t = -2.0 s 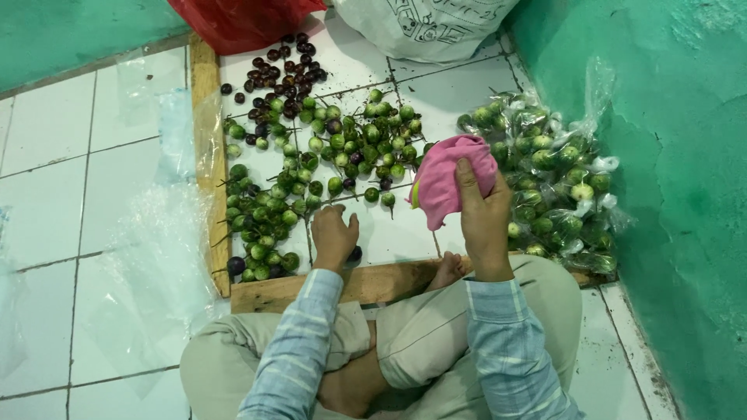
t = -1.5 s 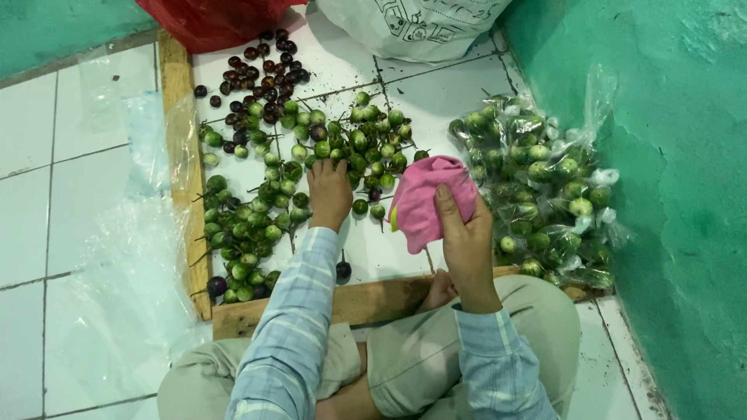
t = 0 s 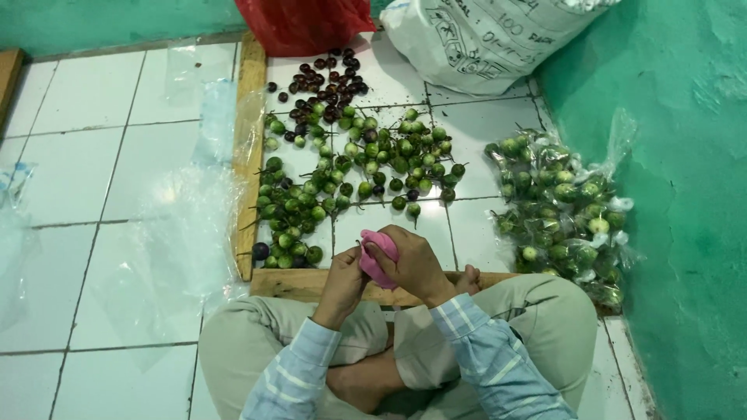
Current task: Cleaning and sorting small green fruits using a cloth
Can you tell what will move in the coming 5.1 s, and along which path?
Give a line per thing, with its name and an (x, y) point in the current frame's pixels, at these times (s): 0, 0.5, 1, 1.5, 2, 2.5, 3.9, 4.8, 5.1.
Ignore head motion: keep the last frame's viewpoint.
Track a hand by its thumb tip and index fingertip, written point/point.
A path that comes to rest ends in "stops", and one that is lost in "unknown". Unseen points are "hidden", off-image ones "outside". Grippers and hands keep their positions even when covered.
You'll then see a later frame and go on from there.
pink cloth: (377, 257) (382, 251) (393, 245) (385, 251) (369, 263) (397, 232) (395, 236) (395, 244) (397, 265)
left hand: (372, 249)/(377, 257) (370, 244)/(374, 238) (361, 240)/(366, 248) (355, 240)/(358, 242) (360, 245)/(366, 245) (370, 250)/(359, 226) (354, 243)/(360, 237) (378, 256)/(372, 238) (365, 241)/(357, 230)
right hand: (367, 244)/(375, 242) (368, 240)/(371, 232) (395, 220)/(383, 234) (379, 233)/(376, 231) (359, 255)/(358, 236) (389, 214)/(382, 218) (394, 227)/(391, 224) (384, 243)/(385, 235) (381, 271)/(388, 257)

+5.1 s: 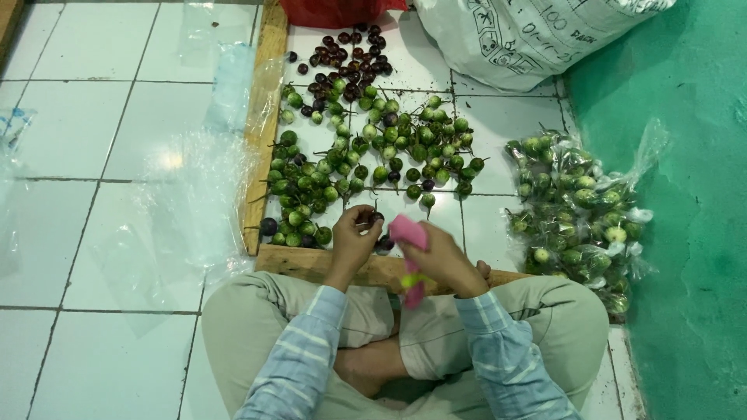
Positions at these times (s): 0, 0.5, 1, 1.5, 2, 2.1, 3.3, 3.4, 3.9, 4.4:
pink cloth: (409, 251) (376, 276) (384, 280) (396, 280) stops
small clear plastic bag: hidden hidden hidden hidden hidden (212, 229) (296, 208) (303, 187) (388, 192) (386, 203)
left hand: (380, 223)/(372, 211) (381, 230)/(378, 220) (365, 227)/(361, 218) (208, 250)/(194, 250) (213, 255)/(201, 260) (219, 249)/(198, 260) (273, 202)/(270, 200) (284, 195)/(286, 205) (364, 204)/(378, 192) (395, 220)/(387, 189)
right hand: (397, 254)/(404, 242) (376, 295)/(387, 269) (369, 270)/(373, 251) (247, 261)/(250, 253) (230, 256)/(246, 237) (231, 257)/(245, 242) (356, 229)/(354, 231) (383, 214)/(381, 213) (401, 190)/(412, 159) (399, 197)/(397, 183)

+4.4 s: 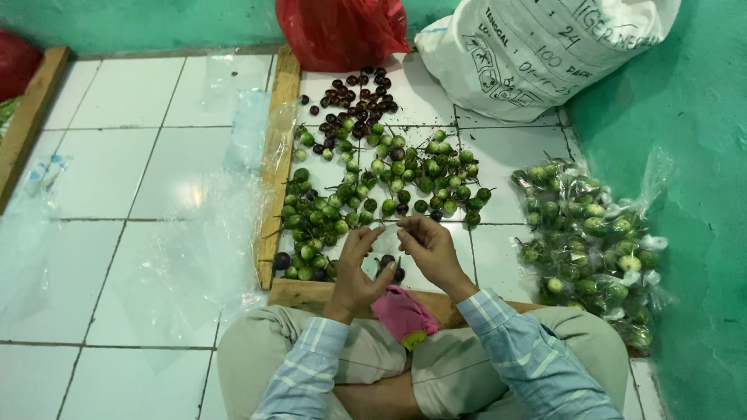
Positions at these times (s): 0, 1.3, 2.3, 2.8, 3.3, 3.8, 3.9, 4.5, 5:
small round purple eggplant: (397, 274) (397, 274) (397, 274) (397, 274) (397, 274) (396, 260) (396, 257) (394, 231) (381, 241)
small clear plastic bag: (386, 241) (379, 249) (374, 246) (376, 245) (370, 240) (368, 239) (368, 238) (372, 237) (371, 246)
left hand: (395, 259)/(386, 229) (384, 258)/(377, 251) (365, 241)/(361, 252) (362, 258)/(359, 250) (355, 241)/(356, 239) (353, 240)/(355, 233) (354, 239)/(355, 233) (361, 239)/(361, 229) (369, 241)/(373, 234)
right hand: (399, 235)/(397, 222) (389, 247)/(385, 239) (379, 259)/(375, 254) (395, 251)/(394, 239) (399, 278)/(392, 262) (402, 281)/(390, 266) (403, 280)/(393, 267) (394, 242)/(397, 225) (381, 252)/(385, 232)

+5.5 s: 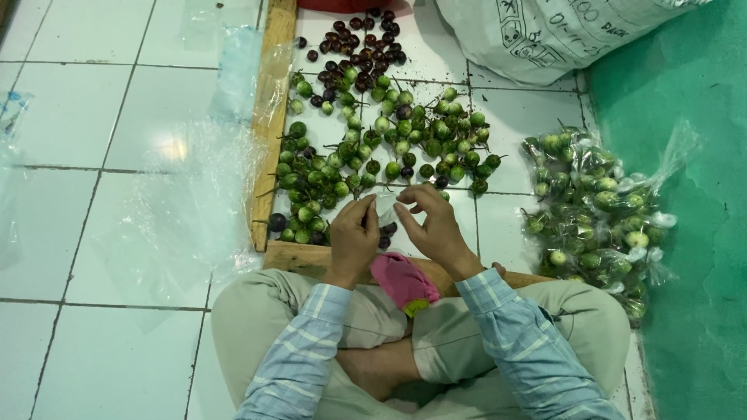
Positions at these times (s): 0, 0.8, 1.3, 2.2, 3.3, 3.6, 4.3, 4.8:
small round purple eggplant: (389, 229) (407, 202) (388, 206) hidden hidden hidden hidden hidden
small clear plastic bag: (385, 211) (379, 210) (383, 211) (381, 215) (381, 213) (381, 215) (386, 226) (381, 239)
left hand: (372, 202)/(377, 196) (363, 201)/(367, 196) (369, 199)/(373, 194) (365, 200)/(370, 194) (369, 199)/(374, 195) (365, 196)/(370, 195) (371, 221)/(378, 214) (369, 235)/(375, 225)
right hand: (398, 208)/(397, 199) (406, 207)/(407, 199) (386, 213)/(387, 195) (376, 246)/(392, 233) (392, 210)/(387, 204) (393, 221)/(385, 211) (398, 233)/(394, 215) (389, 239)/(387, 235)

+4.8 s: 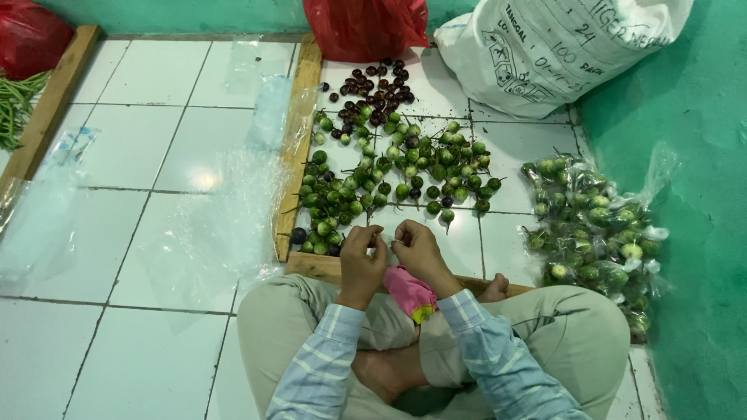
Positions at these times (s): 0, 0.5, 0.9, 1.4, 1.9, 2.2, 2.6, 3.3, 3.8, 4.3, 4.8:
small clear plastic bag: (389, 244) (388, 257) (398, 260) (410, 253) (416, 237) (427, 236) (449, 238) (415, 276) (420, 227) (444, 252) (420, 247)
left hand: (378, 238)/(383, 230) (377, 255)/(384, 246) (379, 254)/(385, 242) (395, 235)/(403, 220) (411, 212)/(416, 204) (421, 208)/(426, 198) (459, 247)/(464, 240) (432, 269)/(430, 273) (421, 231)/(415, 233) (459, 244)/(460, 239) (410, 246)/(414, 235)
right hand: (396, 247)/(394, 243) (399, 257)/(391, 252) (415, 257)/(407, 247) (434, 230)/(428, 223) (433, 222)/(443, 200) (435, 219)/(433, 222) (460, 204)/(452, 196) (441, 260)/(427, 261) (445, 227)/(442, 242) (453, 234)/(442, 236) (419, 260)/(412, 228)

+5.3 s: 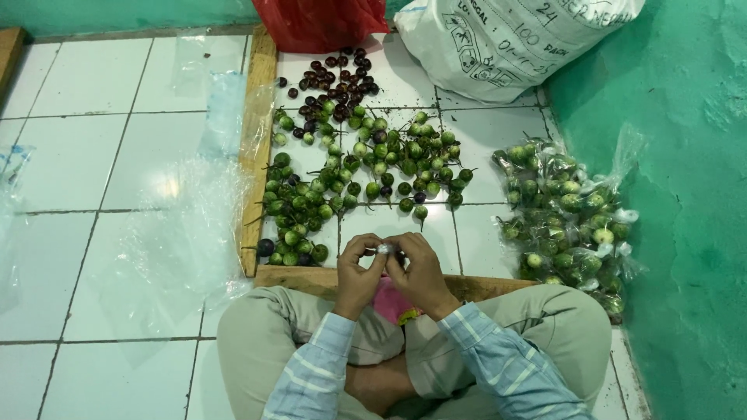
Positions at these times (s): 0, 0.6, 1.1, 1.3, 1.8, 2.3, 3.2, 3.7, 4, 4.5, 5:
pink cloth: (394, 302) (394, 302) (394, 302) (394, 302) (394, 302) (394, 302) (394, 302) (394, 302) (394, 302) (381, 295) (375, 288)
small clear plastic bag: (384, 254) (384, 254) (382, 262) (381, 264) (383, 261) (378, 259) (584, 189) (602, 187) (591, 181) stops
left hand: (384, 249)/(384, 247) (383, 250)/(381, 250) (379, 248)/(383, 241) (378, 248)/(382, 244) (380, 248)/(380, 254) (369, 245)/(376, 243) (595, 171)/(597, 152) (566, 183)/(574, 170) (458, 214)/(460, 205) (369, 280)/(364, 273) (370, 278)/(368, 270)
right hand: (390, 254)/(381, 244) (391, 251)/(387, 248) (387, 251)/(387, 254) (387, 252)/(387, 255) (385, 255)/(383, 255) (398, 270)/(383, 235) (586, 192)/(612, 197) (601, 191)/(628, 189) (542, 177)/(553, 168) (392, 262)/(398, 241) (386, 296)/(379, 271)

